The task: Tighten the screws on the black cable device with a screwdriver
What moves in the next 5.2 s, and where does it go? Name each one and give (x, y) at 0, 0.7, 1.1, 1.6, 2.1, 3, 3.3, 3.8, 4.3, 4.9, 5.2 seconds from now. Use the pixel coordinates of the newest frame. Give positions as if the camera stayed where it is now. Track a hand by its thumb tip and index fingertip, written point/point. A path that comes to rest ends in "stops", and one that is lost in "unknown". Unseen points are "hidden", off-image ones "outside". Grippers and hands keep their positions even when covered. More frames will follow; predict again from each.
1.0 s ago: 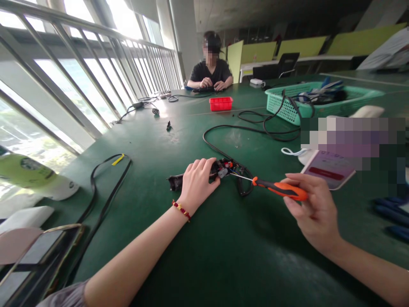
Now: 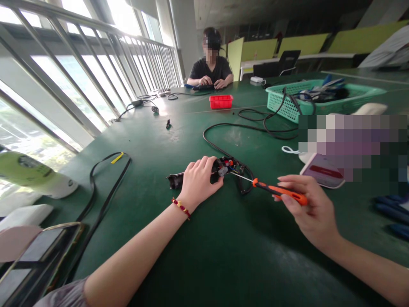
orange and black screwdriver: (269, 188) (267, 192) (268, 190) (268, 192) (270, 193) (266, 192) (266, 188) (264, 193) (265, 190) (264, 194) (262, 194)
right hand: (280, 194)/(279, 184) (276, 198)/(273, 189) (277, 196)/(272, 187) (276, 198)/(267, 192) (282, 201)/(270, 194) (277, 199)/(266, 191) (275, 199)/(275, 180) (272, 201)/(268, 182) (286, 196)/(271, 182) (276, 202)/(264, 189) (273, 209)/(276, 189)

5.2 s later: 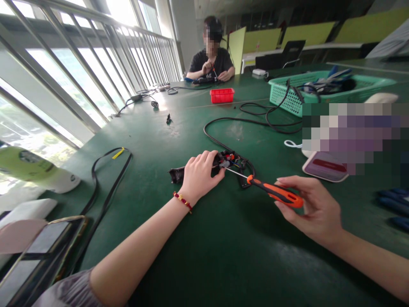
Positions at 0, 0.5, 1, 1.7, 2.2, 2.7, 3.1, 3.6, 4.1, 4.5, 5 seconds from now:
orange and black screwdriver: (265, 187) (266, 186) (266, 184) (265, 188) (263, 188) (263, 193) (262, 193) (261, 195) (264, 193) stops
right hand: (275, 202)/(279, 181) (275, 198)/(279, 178) (276, 198)/(271, 184) (278, 199)/(266, 182) (276, 203)/(269, 185) (278, 211)/(265, 192) (275, 210)/(272, 196) (277, 218)/(266, 208) (277, 208)/(277, 193) (275, 209)/(273, 195) (274, 206)/(266, 191)

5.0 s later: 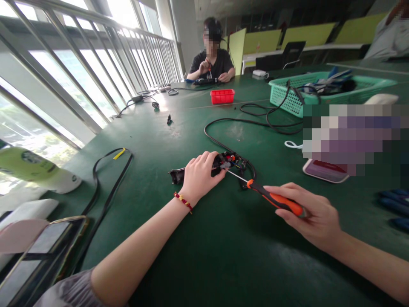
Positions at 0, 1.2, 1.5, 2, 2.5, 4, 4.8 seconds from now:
right hand: (274, 207)/(267, 191) (276, 205)/(274, 184) (277, 203)/(276, 182) (276, 203)/(269, 187) (274, 205)/(265, 189) (276, 202)/(275, 180) (273, 204)/(270, 190)

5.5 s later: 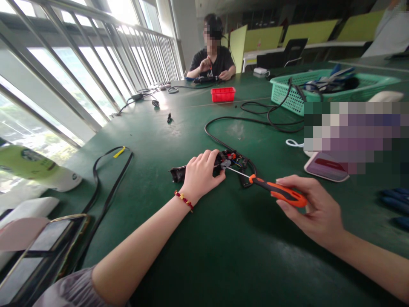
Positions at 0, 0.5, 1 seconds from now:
orange and black screwdriver: (267, 186) (266, 190) (261, 197)
right hand: (277, 200)/(278, 184) (274, 205)/(267, 190) (264, 214)/(252, 202)

